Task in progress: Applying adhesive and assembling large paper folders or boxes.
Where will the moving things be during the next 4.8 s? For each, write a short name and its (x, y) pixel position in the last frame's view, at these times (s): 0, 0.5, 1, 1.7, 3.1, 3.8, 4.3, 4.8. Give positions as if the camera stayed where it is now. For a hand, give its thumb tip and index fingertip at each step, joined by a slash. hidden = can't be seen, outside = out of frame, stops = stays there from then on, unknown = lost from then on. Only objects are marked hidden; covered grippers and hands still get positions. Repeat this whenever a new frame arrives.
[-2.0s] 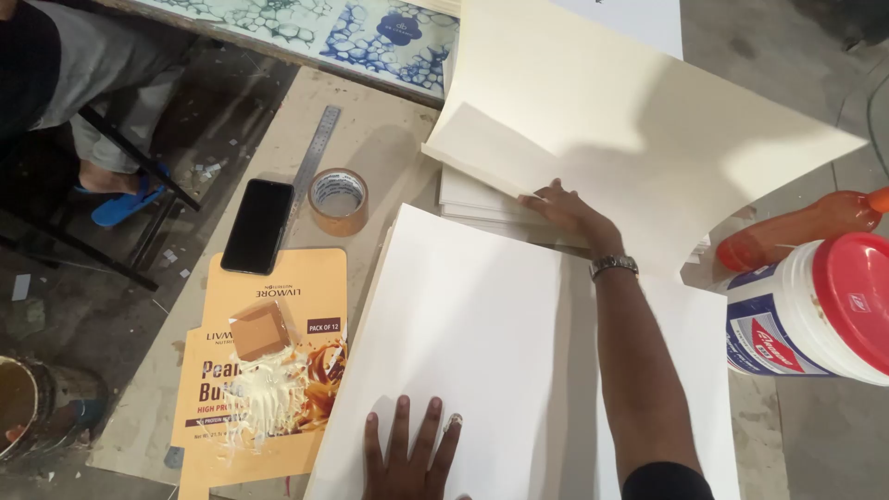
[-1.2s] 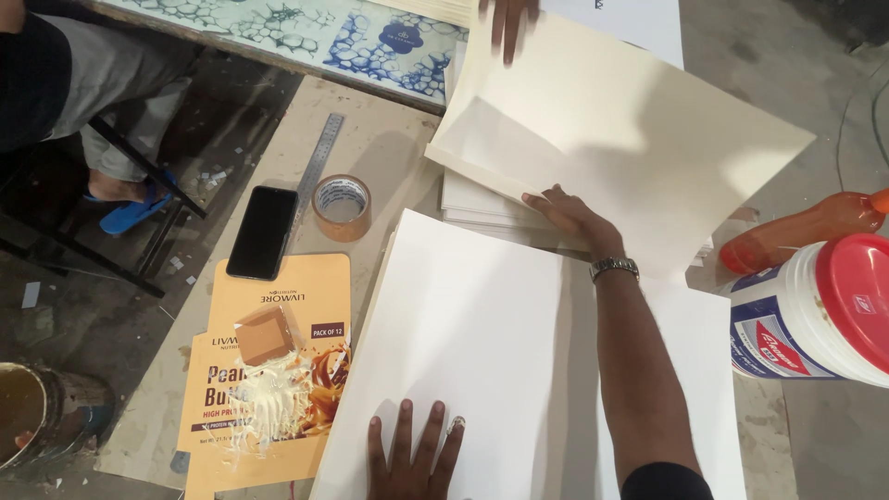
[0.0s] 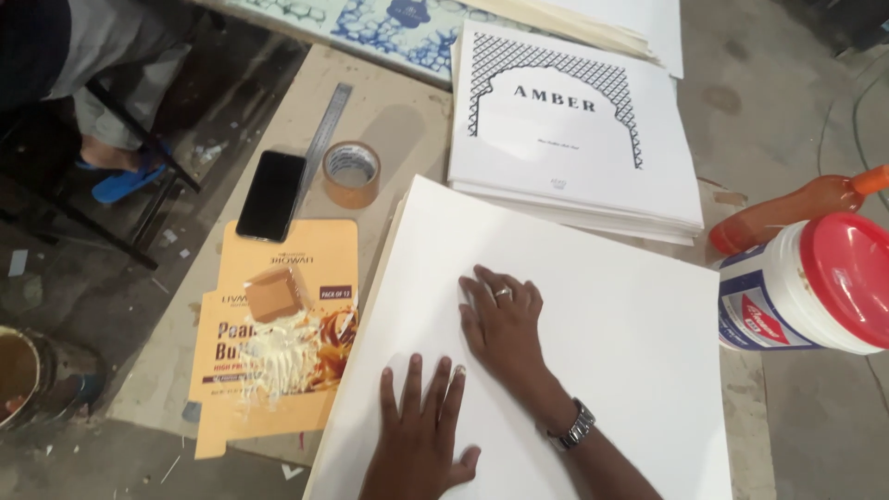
left hand: (476, 453)/(454, 372) (427, 446)/(407, 388) (296, 385)/(276, 347) (308, 376)/(290, 356) (412, 199)/(417, 180) (400, 195)/(413, 180) (393, 210)/(406, 201) (400, 200)/(411, 190)
right hand: (465, 312)/(465, 284) (448, 327)/(458, 288) (437, 339)/(451, 291) (426, 346)/(444, 294) (434, 344)/(451, 291) stops

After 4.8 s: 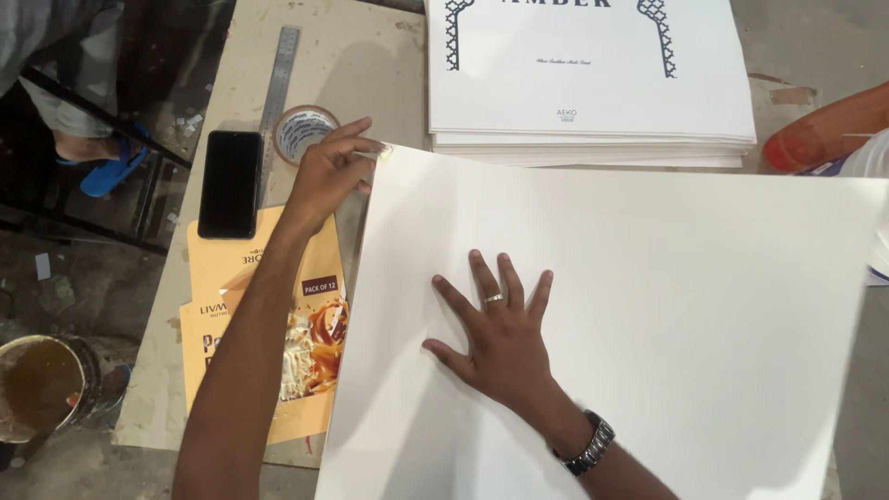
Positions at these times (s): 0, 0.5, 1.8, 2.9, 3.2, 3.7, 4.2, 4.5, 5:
large cream-white paper sheet: (590, 347) (590, 347) (590, 347) (590, 347) (590, 347) (590, 347) (590, 347) (590, 347) (597, 377)
left hand: (368, 167)/(380, 150) (351, 265)/(368, 247) (303, 497)/(328, 484) (372, 153)/(390, 133) (370, 176)/(385, 160) (341, 342)/(353, 335) outside outside/(463, 478) outside/(461, 444)
right hand: (426, 346)/(437, 282) (426, 342)/(440, 280) (436, 334)/(449, 276) (432, 340)/(445, 277) (431, 340)/(444, 277) (430, 338)/(440, 278) (435, 334)/(446, 276) (449, 326)/(462, 279) (522, 452)/(511, 391)

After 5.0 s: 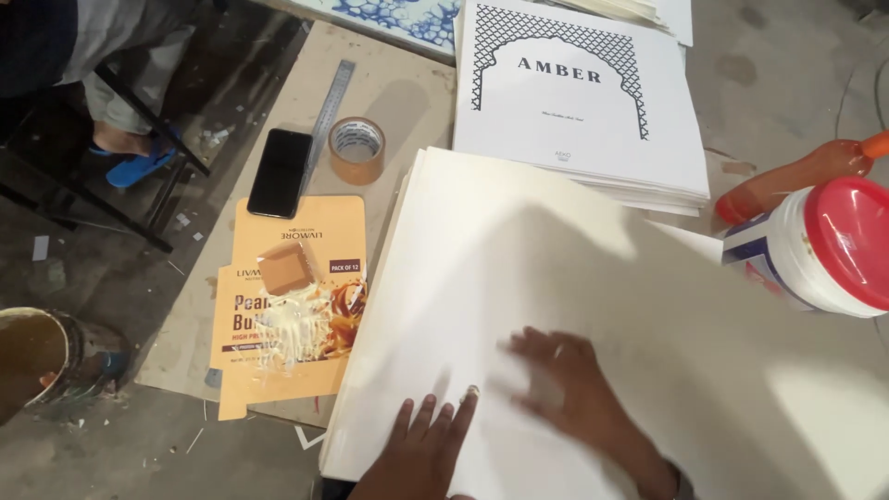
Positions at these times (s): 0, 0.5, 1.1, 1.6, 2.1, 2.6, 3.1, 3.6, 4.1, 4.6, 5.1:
large cream-white paper sheet: (576, 354) (510, 334) (552, 111) (559, 91) (545, 93) (529, 94) (558, 86) (532, 97) (554, 97) (535, 81) hidden
left hand: (477, 492)/(462, 397) (464, 457)/(459, 405) (494, 426)/(478, 369) (490, 426)/(472, 376) (477, 404)/(471, 372) (472, 404)/(465, 377) stops
right hand: (516, 400)/(509, 347) (524, 444)/(501, 379) (538, 171)/(535, 165) (523, 176)/(530, 155) (532, 168)/(535, 152) (536, 167)/(538, 149) (529, 173)/(540, 151) (527, 178)/(539, 151) (528, 178)/(540, 150) (524, 176)/(541, 149) (508, 206)/(515, 191)

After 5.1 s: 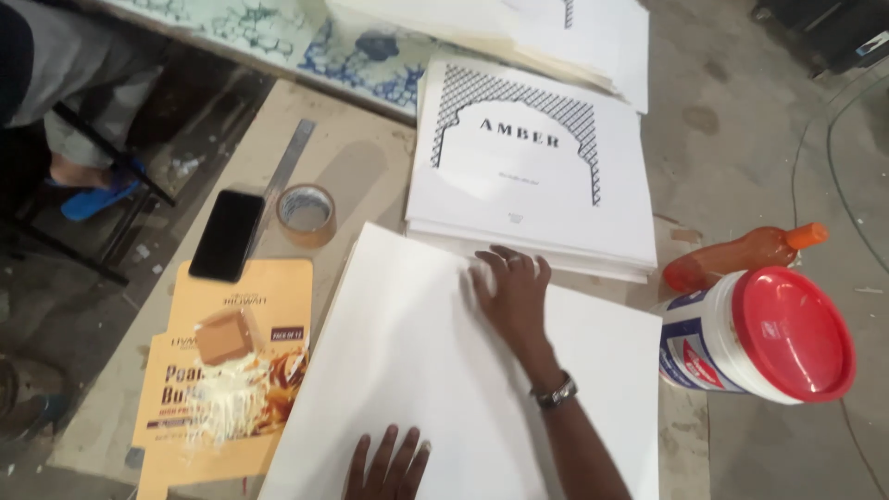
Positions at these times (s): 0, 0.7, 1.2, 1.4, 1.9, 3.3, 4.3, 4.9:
left hand: (426, 482)/(420, 443) (376, 446)/(342, 384) (261, 425)/(244, 388) (274, 406)/(255, 372) (268, 416)/(249, 390) (211, 400)/(189, 355) (218, 438)/(184, 403) (299, 309)/(322, 287)
right hand: (474, 271)/(482, 254) (402, 397)/(401, 358) (396, 401)/(403, 358) (393, 402)/(402, 360) (391, 407)/(401, 363) (397, 411)/(409, 364) stops

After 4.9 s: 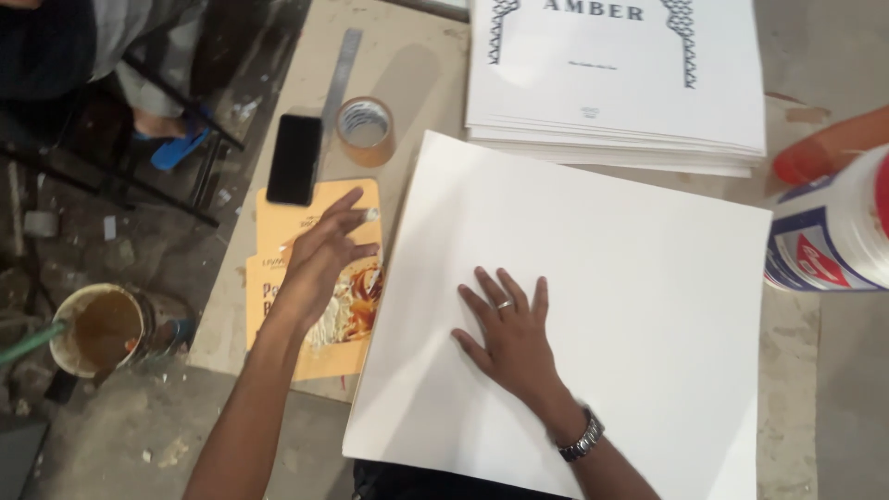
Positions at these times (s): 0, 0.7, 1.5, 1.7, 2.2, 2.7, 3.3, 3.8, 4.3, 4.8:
left hand: (347, 240)/(367, 215) (423, 149)/(429, 136) (417, 153)/(424, 141) (412, 169)/(417, 164) (418, 158)/(426, 154) (390, 258)/(404, 248) (360, 411)/(370, 400) (353, 415)/(374, 379) (358, 381)/(376, 364) (319, 455)/(336, 435)

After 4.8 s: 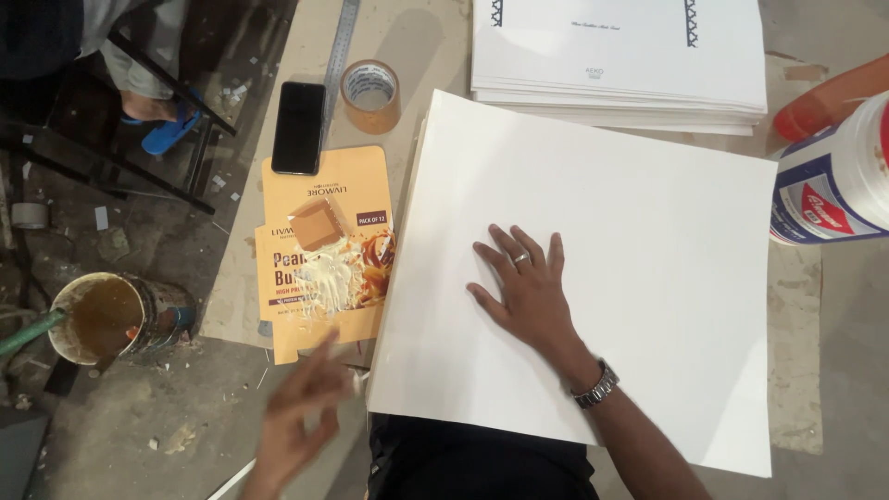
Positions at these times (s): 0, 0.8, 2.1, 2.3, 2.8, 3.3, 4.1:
left hand: (338, 415)/(355, 394) (415, 120)/(439, 97) (371, 367)/(390, 364) (359, 431)/(377, 427) (355, 438)/(377, 414) (417, 172)/(433, 142) (413, 148)/(431, 141)

